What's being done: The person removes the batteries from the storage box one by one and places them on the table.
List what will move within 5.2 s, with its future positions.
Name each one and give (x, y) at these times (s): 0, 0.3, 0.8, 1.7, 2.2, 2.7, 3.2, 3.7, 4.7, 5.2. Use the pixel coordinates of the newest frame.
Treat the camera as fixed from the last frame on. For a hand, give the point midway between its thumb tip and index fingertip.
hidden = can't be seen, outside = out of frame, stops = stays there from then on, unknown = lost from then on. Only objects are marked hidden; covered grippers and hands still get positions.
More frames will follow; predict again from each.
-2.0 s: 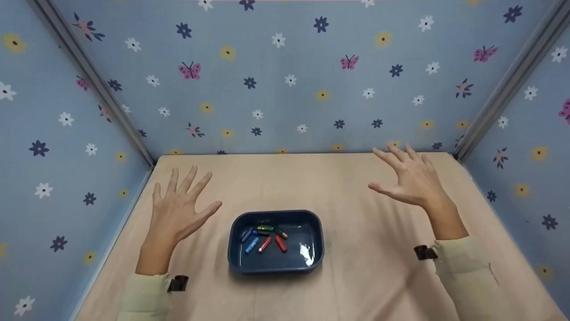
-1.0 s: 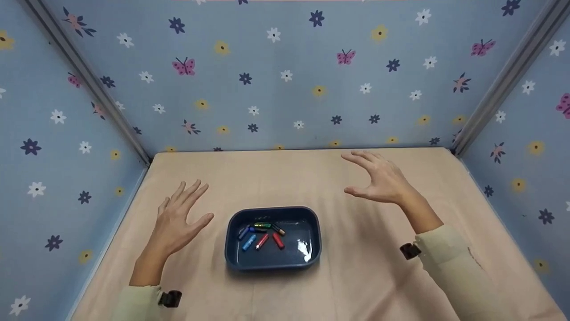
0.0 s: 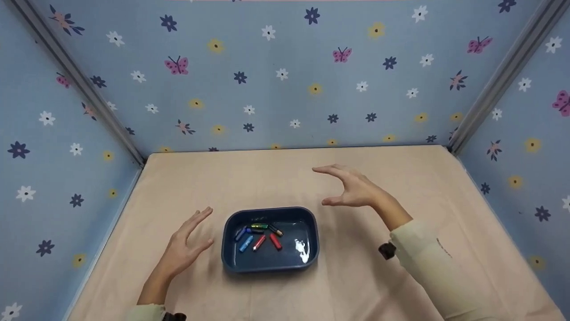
left hand: (207, 220) (208, 224) (214, 231) (220, 234) stops
right hand: (312, 182) (302, 186) (288, 198) (272, 210) (268, 222) (265, 230) (266, 231) (269, 234) (275, 237) (275, 228)

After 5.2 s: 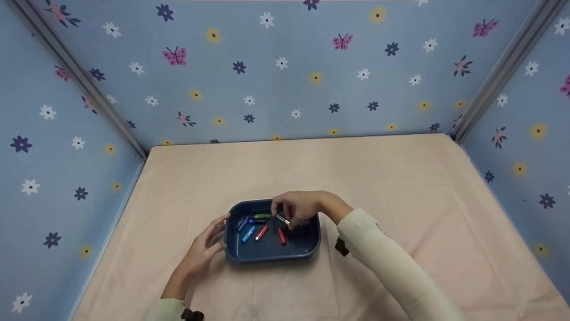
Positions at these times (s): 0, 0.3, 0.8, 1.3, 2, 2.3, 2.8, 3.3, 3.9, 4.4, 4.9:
black and gold battery: (283, 219) (287, 217) (299, 209) (322, 201) (334, 195) (336, 200) (334, 210) stops
right hand: (276, 218) (280, 215) (293, 207) (316, 200) (327, 193) (329, 198) (328, 208) (326, 209) (326, 207) (327, 190) (324, 190)

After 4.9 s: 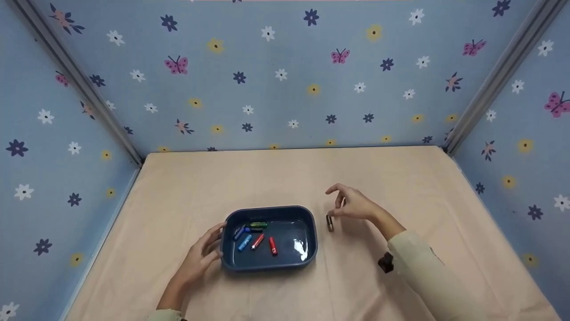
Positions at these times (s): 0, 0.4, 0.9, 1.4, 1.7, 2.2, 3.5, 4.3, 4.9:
right hand: (321, 200) (315, 198) (302, 200) (286, 206) (277, 208) (266, 214) (265, 239) (270, 243) (269, 237)

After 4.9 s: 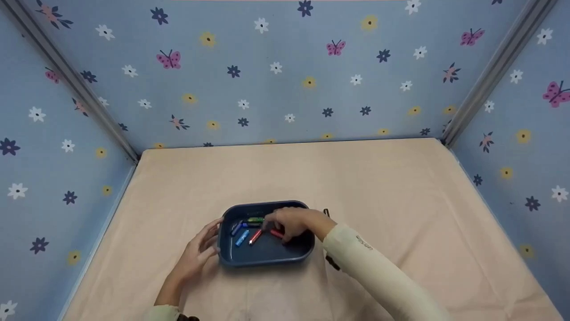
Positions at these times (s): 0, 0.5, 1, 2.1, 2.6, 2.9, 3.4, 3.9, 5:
red battery: (277, 235) (278, 235) (278, 233) (292, 216) (310, 208) (323, 203) (328, 195) (331, 209) (332, 215)
right hand: (267, 232) (273, 234) (271, 231) (284, 214) (301, 205) (315, 200) (320, 194) (323, 208) (323, 211)

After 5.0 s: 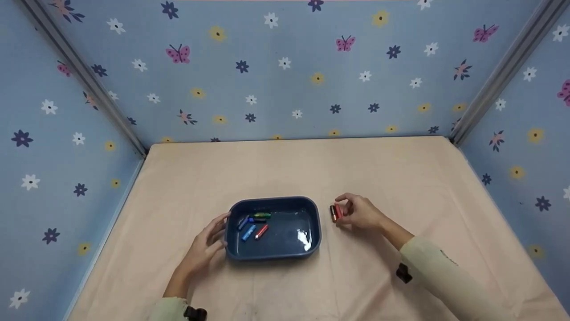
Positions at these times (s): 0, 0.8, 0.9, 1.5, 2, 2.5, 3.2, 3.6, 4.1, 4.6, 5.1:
right hand: (330, 208) (327, 191) (325, 190) (310, 189) (292, 189) (271, 191) (255, 206) (254, 218) (259, 231) (256, 231) (260, 231)

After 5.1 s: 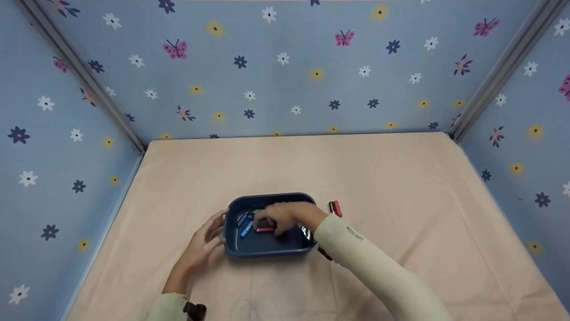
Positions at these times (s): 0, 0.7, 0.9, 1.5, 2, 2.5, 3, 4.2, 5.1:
red and silver battery: (265, 230) (272, 231) (273, 231) (272, 226) (272, 226) (281, 210) (291, 204) (328, 194) (341, 202)
right hand: (259, 228) (265, 229) (266, 228) (265, 224) (265, 223) (274, 207) (283, 200) (319, 190) (332, 200)

